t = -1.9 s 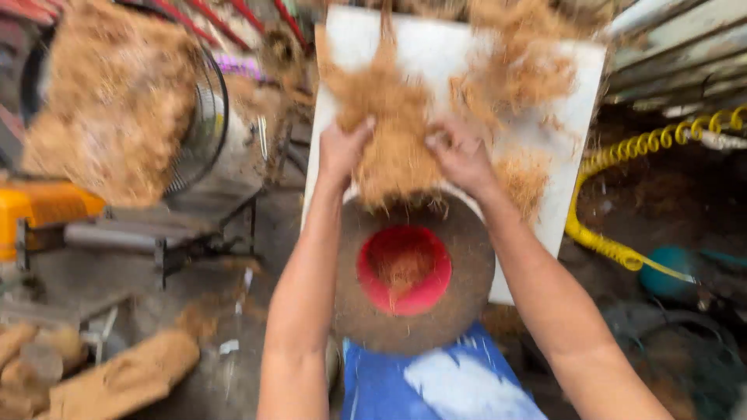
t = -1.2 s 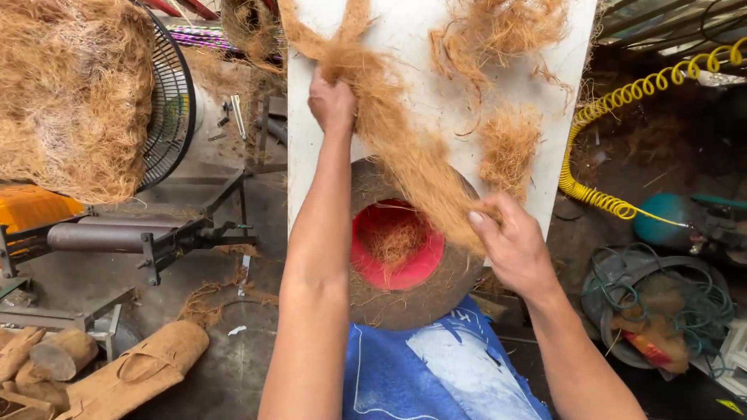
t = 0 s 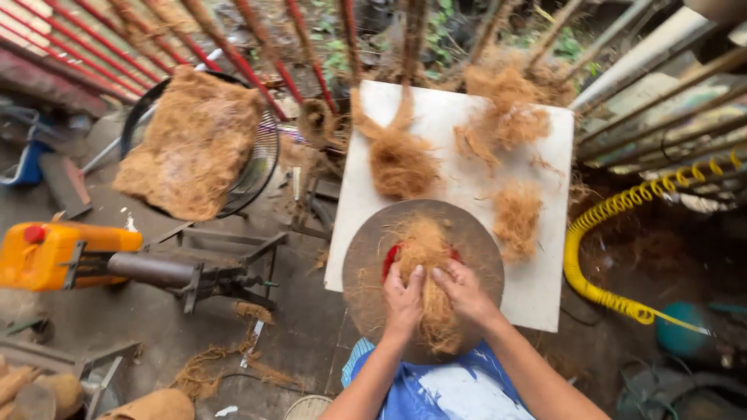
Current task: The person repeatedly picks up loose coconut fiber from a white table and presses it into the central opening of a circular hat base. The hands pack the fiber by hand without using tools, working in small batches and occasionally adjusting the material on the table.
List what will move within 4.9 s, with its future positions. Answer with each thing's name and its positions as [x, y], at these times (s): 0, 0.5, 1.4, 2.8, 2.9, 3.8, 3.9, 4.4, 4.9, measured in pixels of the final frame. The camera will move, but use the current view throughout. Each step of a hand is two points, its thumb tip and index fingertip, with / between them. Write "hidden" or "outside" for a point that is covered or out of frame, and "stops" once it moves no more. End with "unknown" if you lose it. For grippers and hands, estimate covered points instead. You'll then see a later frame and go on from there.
long loose coconut fiber tuft: [430, 274] [405, 263] [407, 284] [428, 282] [425, 281] [428, 282] [417, 269] [420, 292] [423, 283]
left hand: [421, 264]/[418, 261] [399, 278]/[398, 264] [399, 327]/[373, 278] [409, 282]/[406, 267] [439, 314]/[433, 261] [408, 316]/[384, 259] [441, 314]/[395, 252] [431, 312]/[421, 276] [423, 287]/[433, 275]
right hand: [431, 267]/[425, 258] [411, 282]/[408, 267] [443, 272]/[443, 283] [474, 251]/[469, 250] [439, 270]/[433, 276] [470, 257]/[465, 257] [424, 266]/[413, 271] [431, 283]/[428, 295] [433, 278]/[431, 276]

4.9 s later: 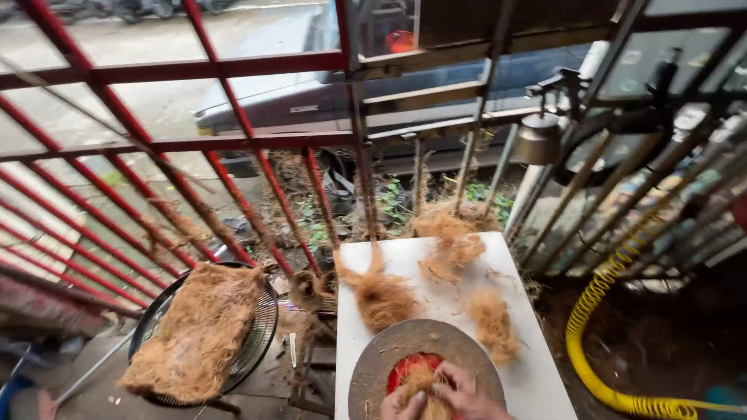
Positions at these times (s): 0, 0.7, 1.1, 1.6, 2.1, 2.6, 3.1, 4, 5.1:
long loose coconut fiber tuft: [423, 391] [412, 386] [414, 405] [417, 415] [408, 400] [415, 380] [413, 379] [408, 379] [411, 373]
left hand: [423, 395]/[429, 382] [401, 385]/[384, 364] [417, 409]/[400, 380] [411, 379]/[414, 383] [393, 378]/[395, 385] [430, 403]/[401, 358] [364, 378]/[357, 381] [402, 372]/[391, 357] [410, 372]/[393, 354]
right hand: [429, 382]/[428, 383] [445, 354]/[449, 362] [414, 380]/[401, 383] [413, 370]/[417, 388] [393, 410]/[390, 356] [407, 366]/[407, 349] [454, 334]/[460, 312] [413, 355]/[411, 346] [413, 357]/[417, 367]

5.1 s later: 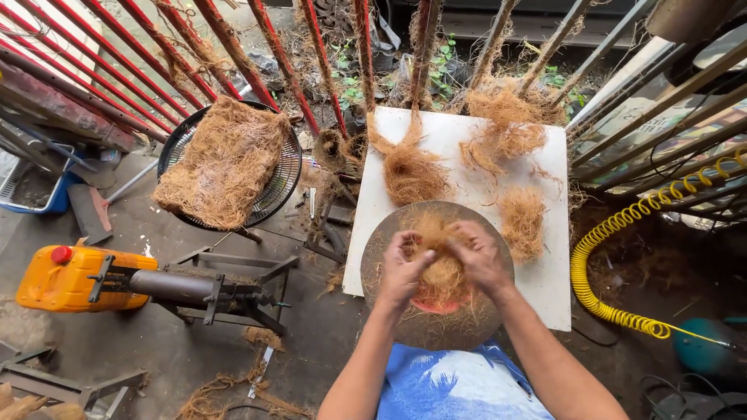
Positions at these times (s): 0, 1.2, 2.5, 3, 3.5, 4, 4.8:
long loose coconut fiber tuft: [437, 254] [448, 275] [438, 260] [425, 262] [430, 256] [440, 239] [434, 250]
left hand: [436, 253]/[421, 233] [433, 263]/[433, 265] [372, 238]/[354, 227] [388, 234]/[372, 224] [415, 233]/[403, 214] [361, 229]/[351, 215] [435, 230]/[430, 231]
right hand: [442, 241]/[444, 250] [454, 237]/[454, 238] [507, 207]/[507, 211] [459, 227]/[457, 232] [439, 230]/[441, 233] [520, 193]/[516, 202] [441, 251]/[439, 231]

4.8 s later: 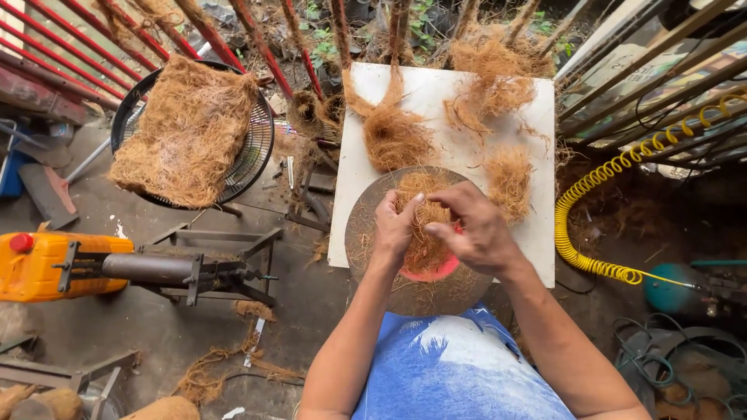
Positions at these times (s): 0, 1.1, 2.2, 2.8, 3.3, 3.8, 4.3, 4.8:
dense coconut fiber clump: [396, 139] [396, 139] [396, 139] [396, 139] [396, 139] [396, 139] [396, 139] [398, 123]
long loose coconut fiber tuft: [423, 222] [418, 222] [476, 215] [515, 184] [530, 177] [517, 188] stops
left hand: [423, 199]/[417, 200] [411, 224]/[390, 181] [418, 223]/[408, 204] [412, 240]/[404, 228] [409, 236]/[400, 225] [408, 236]/[398, 226] [414, 228]/[401, 218] [415, 131]/[355, 136]
right hand: [430, 223]/[427, 201] [657, 198]/[660, 197] [512, 193]/[521, 178] [537, 192]/[560, 183] [565, 142]/[570, 150] [550, 168]/[551, 148] [426, 112]/[437, 85] [434, 126]/[430, 117]

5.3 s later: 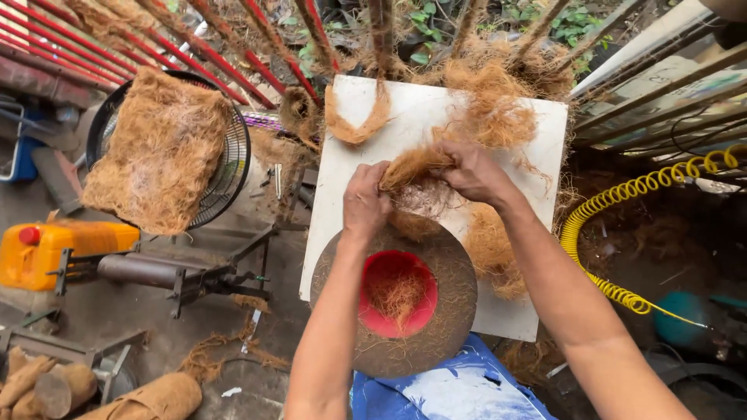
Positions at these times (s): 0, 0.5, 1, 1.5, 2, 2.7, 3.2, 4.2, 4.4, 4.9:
dense coconut fiber clump: [414, 181] [365, 153] stops
loose coconut fiber tuft: hidden [510, 246] [414, 293] [380, 303] [367, 309] [377, 317] [369, 315] [380, 321] [379, 335] [369, 334]
left hand: [377, 194]/[386, 164] [342, 162]/[347, 158] [379, 240]/[379, 223] [343, 294]/[339, 290] [330, 286]/[331, 283] [336, 319]/[344, 292] [311, 291]/[313, 292] [348, 315]/[347, 317] [372, 314]/[370, 313] [385, 356]/[371, 321]
right hand: [434, 184]/[438, 136] [540, 247]/[542, 233] [438, 288]/[446, 278] [424, 275]/[417, 284] [386, 310]/[381, 306] [384, 328]/[390, 319] [397, 323]/[398, 305] [408, 309]/[405, 298] [377, 351]/[369, 335] [374, 333]/[373, 320]

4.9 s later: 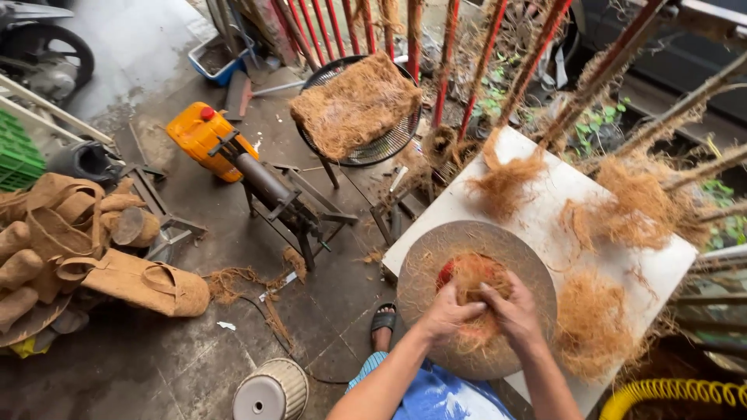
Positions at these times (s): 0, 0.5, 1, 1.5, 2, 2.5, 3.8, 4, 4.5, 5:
loose coconut fiber tuft: [476, 286] [475, 284] [476, 305] [484, 299] [477, 292] [487, 284] [470, 292] [476, 287] [488, 272] [467, 271]
left hand: [486, 305]/[483, 278] [469, 301]/[475, 284] [468, 305]/[465, 305] [473, 290]/[472, 295] [476, 292]/[472, 286] [489, 306]/[487, 266] [444, 308]/[446, 256] [466, 308]/[476, 247] [498, 280]/[477, 230] [462, 254]/[456, 231]
right hand: [481, 287]/[482, 279] [510, 278]/[485, 264] [500, 301]/[492, 301] [507, 292]/[502, 297] [485, 301]/[483, 296] [497, 281]/[492, 274] [572, 257]/[563, 264] [478, 298]/[471, 285] [511, 247]/[513, 245] [472, 285]/[477, 275]

